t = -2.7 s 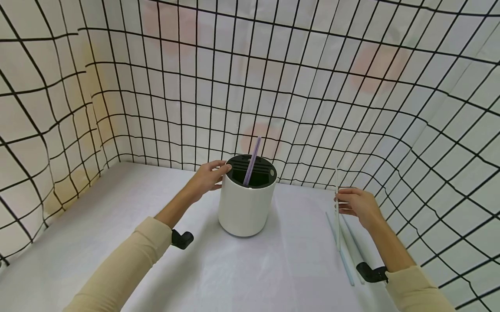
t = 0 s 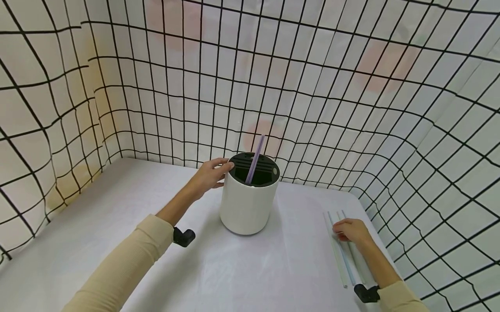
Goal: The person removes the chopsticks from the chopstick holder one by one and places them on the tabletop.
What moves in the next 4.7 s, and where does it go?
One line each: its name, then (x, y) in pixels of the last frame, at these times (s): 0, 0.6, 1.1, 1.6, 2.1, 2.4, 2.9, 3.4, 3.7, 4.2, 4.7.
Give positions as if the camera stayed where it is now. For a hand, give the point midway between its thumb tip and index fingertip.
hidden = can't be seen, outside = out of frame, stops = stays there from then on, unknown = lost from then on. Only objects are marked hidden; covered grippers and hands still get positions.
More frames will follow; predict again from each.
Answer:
purple chopstick: (256, 159) (256, 159) (256, 159) (256, 159) (257, 159) (256, 159) (257, 159) (264, 149) (274, 138) (301, 126) (313, 168)
right hand: (337, 227) (326, 186) (301, 164) (270, 158) (257, 161) (256, 162) (259, 161) (271, 141) (284, 124) (310, 110) (317, 148)

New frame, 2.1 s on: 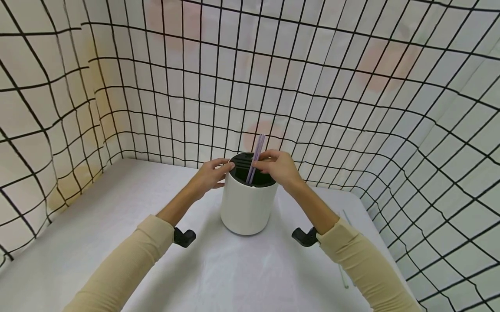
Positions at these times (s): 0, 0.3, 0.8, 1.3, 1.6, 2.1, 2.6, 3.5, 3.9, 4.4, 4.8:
purple chopstick: (257, 159) (257, 159) (257, 159) (265, 149) (274, 138) (301, 126) (312, 168) (320, 221) (325, 230) (330, 244) (330, 249)
right hand: (258, 161) (257, 162) (259, 161) (271, 141) (284, 124) (310, 110) (318, 147) (316, 195) (320, 207) (324, 219) (325, 227)

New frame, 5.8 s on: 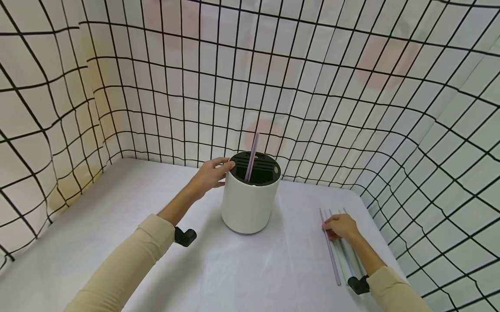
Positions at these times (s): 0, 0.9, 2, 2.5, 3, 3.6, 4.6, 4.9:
pink chopstick: hidden hidden (251, 157) (250, 154) (245, 154) (242, 154) (277, 136) (298, 133)
right hand: (327, 225) (299, 172) (253, 163) (251, 165) (247, 165) (246, 166) (283, 130) (305, 121)

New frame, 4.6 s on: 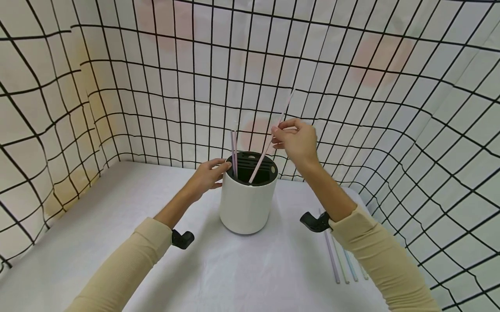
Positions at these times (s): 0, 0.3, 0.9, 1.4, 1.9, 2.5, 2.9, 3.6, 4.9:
pink chopstick: (272, 136) (293, 132) (312, 166) (307, 197) (307, 220) (311, 233) (312, 238) (314, 253) (314, 253)
right hand: (278, 129) (300, 120) (316, 153) (313, 183) (312, 204) (312, 220) (312, 224) (314, 211) (241, 162)

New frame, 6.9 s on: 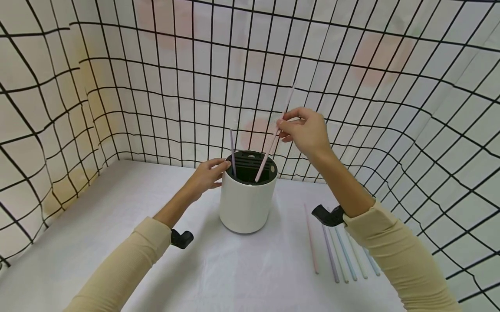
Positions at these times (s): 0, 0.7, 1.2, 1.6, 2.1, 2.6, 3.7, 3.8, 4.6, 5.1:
pink chopstick: (276, 133) (303, 156) (301, 188) (303, 198) (300, 215) (307, 229) (307, 238) (303, 245) stops
right hand: (282, 123) (307, 146) (305, 170) (306, 182) (302, 196) (307, 210) (309, 216) (309, 210) (266, 158) (241, 159)

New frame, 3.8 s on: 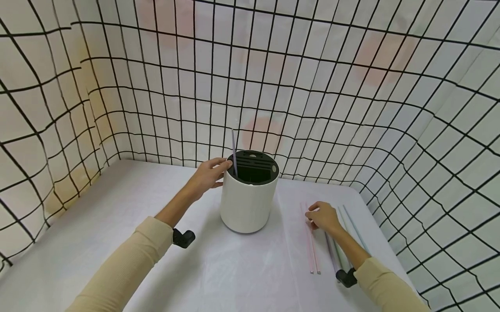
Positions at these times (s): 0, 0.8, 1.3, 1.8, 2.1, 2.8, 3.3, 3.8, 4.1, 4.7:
purple chopstick: (234, 153) (234, 153) (234, 153) (234, 153) (235, 153) (246, 149) (257, 138) (278, 124) (290, 130) (293, 167)
right hand: (311, 210) (267, 158) (243, 159) (238, 162) (238, 162) (248, 154) (262, 134) (282, 115) (295, 119) (296, 153)

